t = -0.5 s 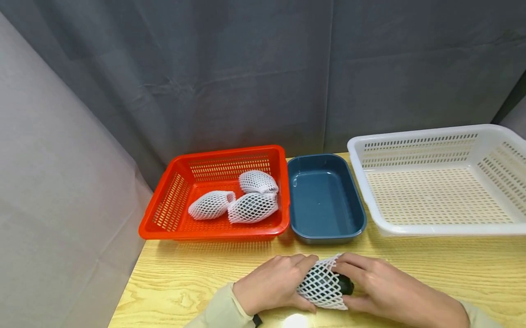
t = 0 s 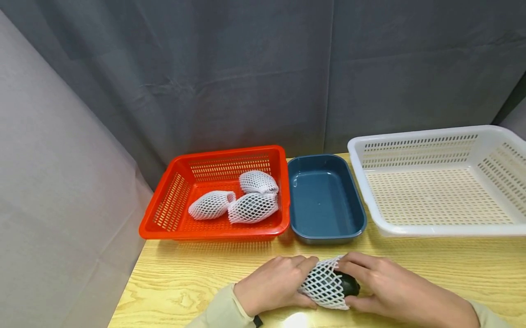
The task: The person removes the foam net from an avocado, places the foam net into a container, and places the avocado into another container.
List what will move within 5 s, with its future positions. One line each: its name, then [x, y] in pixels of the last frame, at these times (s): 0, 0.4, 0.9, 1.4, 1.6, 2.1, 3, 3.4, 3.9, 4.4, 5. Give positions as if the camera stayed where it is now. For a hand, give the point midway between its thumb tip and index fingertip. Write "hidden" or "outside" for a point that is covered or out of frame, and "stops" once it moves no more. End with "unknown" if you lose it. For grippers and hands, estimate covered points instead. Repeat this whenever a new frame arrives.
dark green avocado: [335, 284] [336, 284] [336, 284] [334, 286] [334, 287] [340, 285] [347, 284] [348, 284] [355, 283] [359, 284] [360, 284]
left hand: [322, 283] [321, 284] [322, 284] [325, 283] [324, 282] [320, 280] [319, 281] [317, 281] [316, 279] [314, 276] [311, 269]
right hand: [345, 282] [342, 281] [341, 282] [337, 279] [335, 281] [339, 280] [341, 278] [344, 279] [354, 283] [360, 283] [363, 286]

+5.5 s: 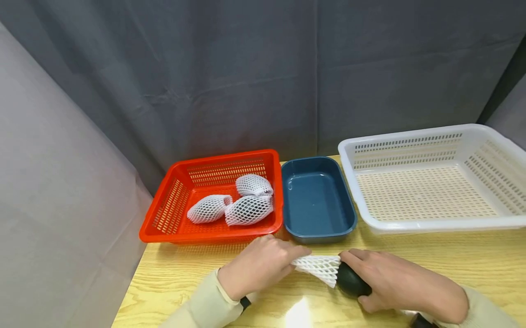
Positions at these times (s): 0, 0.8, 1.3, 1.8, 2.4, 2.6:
white foam net: [315, 267] [324, 236] [323, 201] [323, 176] [320, 171] [320, 170]
left hand: [307, 255] [317, 229] [317, 200] [322, 175] [319, 172] [318, 173]

